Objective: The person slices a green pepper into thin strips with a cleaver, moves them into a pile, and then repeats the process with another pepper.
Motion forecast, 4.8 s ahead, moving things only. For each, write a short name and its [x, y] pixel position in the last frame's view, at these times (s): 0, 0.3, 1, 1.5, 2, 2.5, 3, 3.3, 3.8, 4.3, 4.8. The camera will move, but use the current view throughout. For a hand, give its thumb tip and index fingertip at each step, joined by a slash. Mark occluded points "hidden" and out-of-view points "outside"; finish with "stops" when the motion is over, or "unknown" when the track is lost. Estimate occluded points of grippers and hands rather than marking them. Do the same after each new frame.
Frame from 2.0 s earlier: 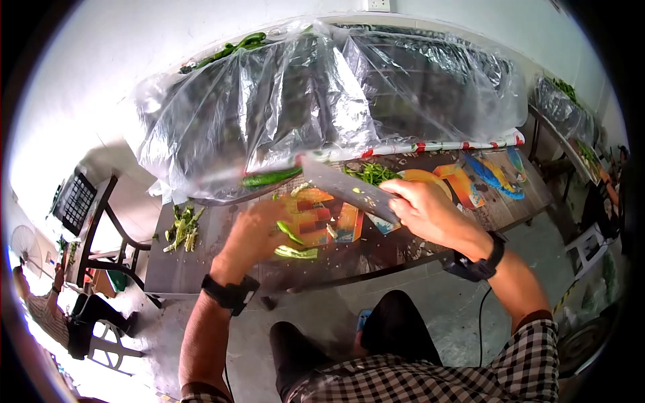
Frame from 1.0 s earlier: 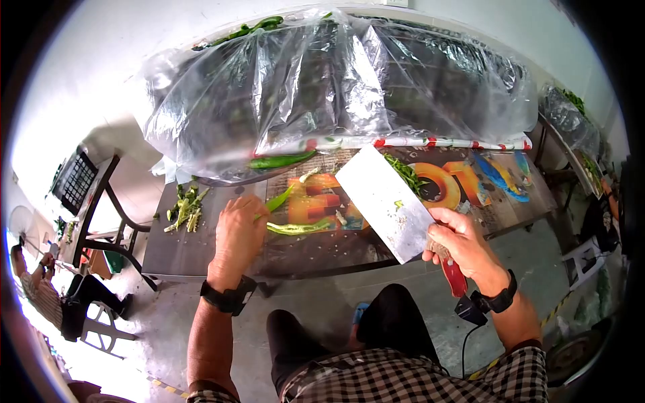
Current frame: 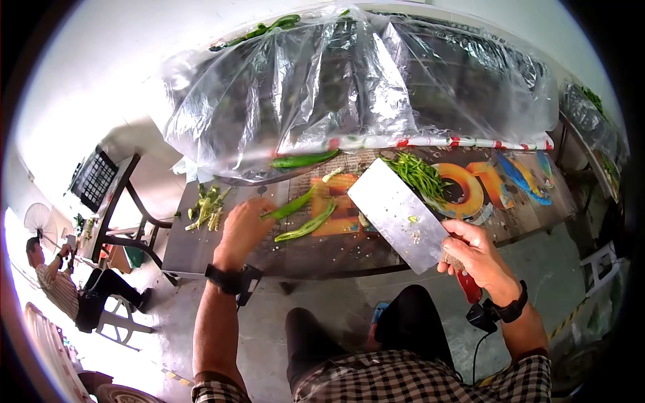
steel cleaver with red handle: [401, 215] [401, 215] [399, 218] [403, 215] [408, 210] [404, 213] [401, 215] [397, 216] [401, 213] [384, 214] [382, 228]
green pepper half: [288, 208] [269, 196] [267, 222] [296, 220] [329, 211] [330, 210] [328, 209] [325, 212] [323, 231] stops
green pepper half: [307, 226] [307, 226] [307, 226] [312, 223] [329, 212] [331, 216] [329, 223] [326, 215] [321, 235] stops
left hand: [267, 219]/[269, 208] [257, 212]/[257, 205] [253, 234]/[270, 219] [285, 228]/[274, 222] [332, 223]/[318, 212] [325, 229]/[320, 221] [318, 233]/[315, 225] [315, 226]/[313, 216] [310, 231]/[320, 222] [309, 226]/[321, 217] [313, 233]/[317, 227]
right hand: [443, 241]/[434, 230] [443, 242]/[434, 230] [442, 245]/[431, 233] [446, 242]/[434, 231] [452, 239]/[439, 229] [449, 238]/[436, 228] [449, 241]/[435, 232] [447, 241]/[433, 232] [448, 235]/[436, 222] [430, 227]/[419, 217] [427, 232]/[414, 225]

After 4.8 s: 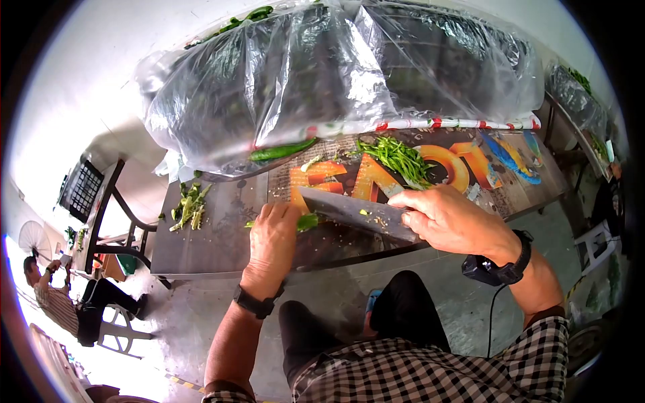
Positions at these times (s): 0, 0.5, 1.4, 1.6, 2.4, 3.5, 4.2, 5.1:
steel cleaver with red handle: [361, 214] [385, 208] [317, 174] [361, 162] [290, 170] [225, 187] [322, 204] [324, 212]
green pepper half: [302, 221] [304, 221] [279, 234] [279, 235] [280, 235] [278, 236] [299, 223] [298, 224]
green pepper half: [305, 224] [308, 224] [290, 235] [292, 235] [296, 234] [299, 236] [305, 226] [301, 227]
left hand: [293, 223]/[297, 217] [294, 226]/[295, 214] [270, 242]/[269, 233] [272, 243]/[270, 234] [272, 242]/[271, 235] [271, 243]/[269, 236] [290, 227]/[289, 218] [289, 229]/[289, 226]
right hand: [408, 215]/[394, 209] [441, 199]/[428, 194] [342, 196]/[331, 167] [388, 180]/[378, 148] [328, 177]/[312, 152] [253, 169]/[247, 168] [384, 197]/[366, 192] [388, 220]/[370, 209]

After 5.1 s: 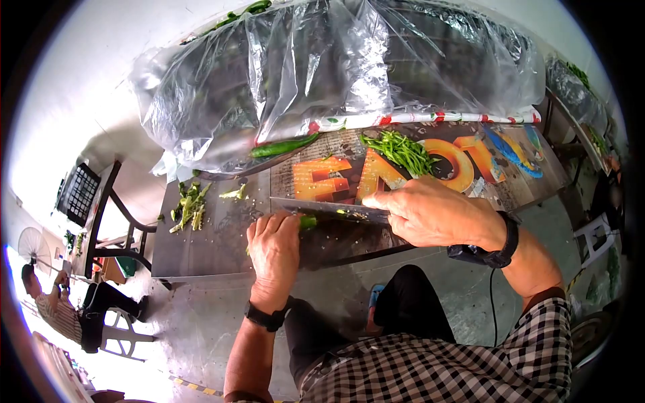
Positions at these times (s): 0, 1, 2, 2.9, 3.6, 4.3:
steel cleaver with red handle: [333, 210] [302, 216] [303, 215] [290, 217] [307, 216] [296, 220]
green pepper half: [304, 223] [255, 240] stops
green pepper half: [306, 225] [252, 250] stops
left hand: [295, 228]/[295, 225] [301, 239]/[302, 225] [300, 240]/[301, 227] stops
right hand: [399, 217]/[379, 206] [371, 219]/[355, 207] [370, 222]/[359, 211] [353, 227]/[344, 219] [374, 230]/[361, 215] [365, 235]/[357, 225]

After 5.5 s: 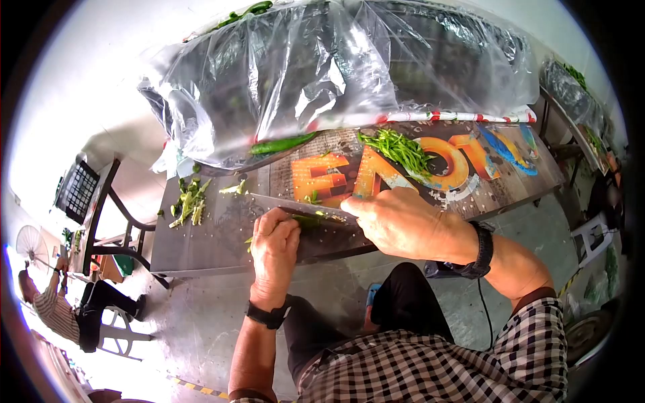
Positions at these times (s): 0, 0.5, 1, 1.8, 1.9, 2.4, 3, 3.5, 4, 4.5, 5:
steel cleaver with red handle: [304, 209] [298, 209] [279, 208] [301, 210] [300, 211] [261, 209] [299, 209] [278, 209] [311, 193] [295, 211] [269, 209]
green pepper half: [302, 223] [299, 223] [296, 223] [298, 225] [297, 225] [249, 242] [299, 224] stops
green pepper half: [304, 226] [301, 226] [298, 224] [300, 228] [299, 227] [248, 249] [301, 227] stops
right hand: [366, 223]/[364, 219] [364, 223]/[365, 217] [339, 219]/[336, 214] [364, 220]/[357, 208] [366, 221]/[354, 206] [318, 216]/[318, 211] [362, 216]/[362, 210] [336, 223]/[338, 216] [364, 203]/[367, 199] [354, 216]/[357, 213] [324, 216]/[326, 214]

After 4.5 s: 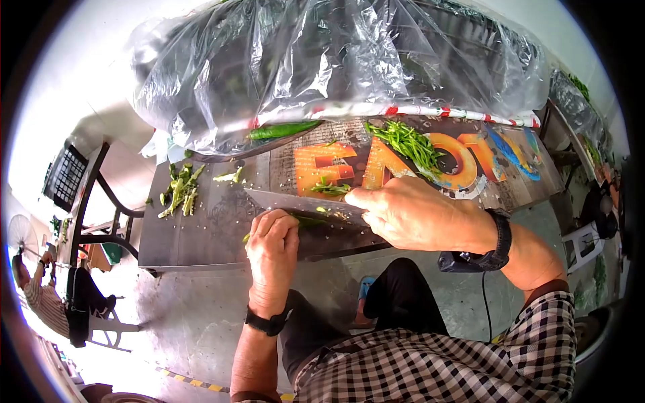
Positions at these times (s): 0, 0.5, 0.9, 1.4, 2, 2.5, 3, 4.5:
steel cleaver with red handle: [304, 207] [274, 202] [312, 198] [303, 206] [302, 210] [292, 209] [306, 198] [286, 209]
right hand: [370, 215]/[374, 212] [336, 213]/[338, 211] [374, 207]/[377, 207] [371, 214]/[373, 213] [372, 225]/[371, 220] [361, 228]/[361, 225] [371, 209]/[369, 209] [346, 216]/[346, 214]

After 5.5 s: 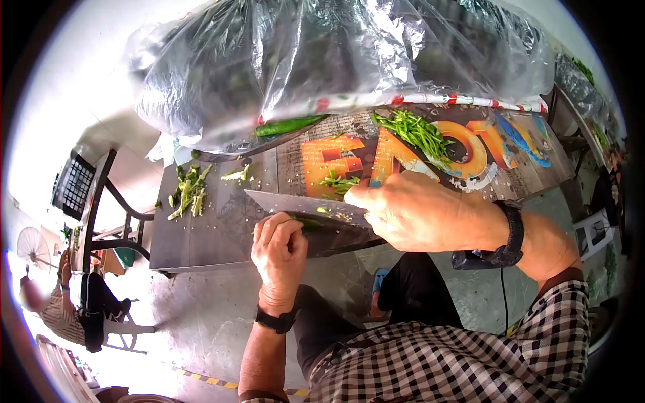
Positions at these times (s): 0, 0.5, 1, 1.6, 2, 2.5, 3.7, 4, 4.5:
steel cleaver with red handle: [306, 208] [282, 202] [358, 174] [307, 214] [309, 210] [337, 192] stops
green pepper half: [306, 223] [306, 221] [308, 225] [298, 227] [297, 223] [315, 209] [312, 209] [314, 208] [316, 213]
left hand: [292, 230]/[297, 225] [294, 230]/[298, 223] [295, 230]/[299, 225] [288, 238]/[289, 230] [287, 235]/[286, 228] [299, 219]/[302, 210] [287, 218]/[287, 209] [286, 214]/[287, 210] [297, 236]/[299, 234]
right hand: [374, 215]/[376, 213] [337, 213]/[335, 205] [402, 186]/[397, 177] [368, 212]/[363, 207] [368, 206]/[362, 204] [402, 198]/[398, 198] [398, 196]/[396, 199] stops

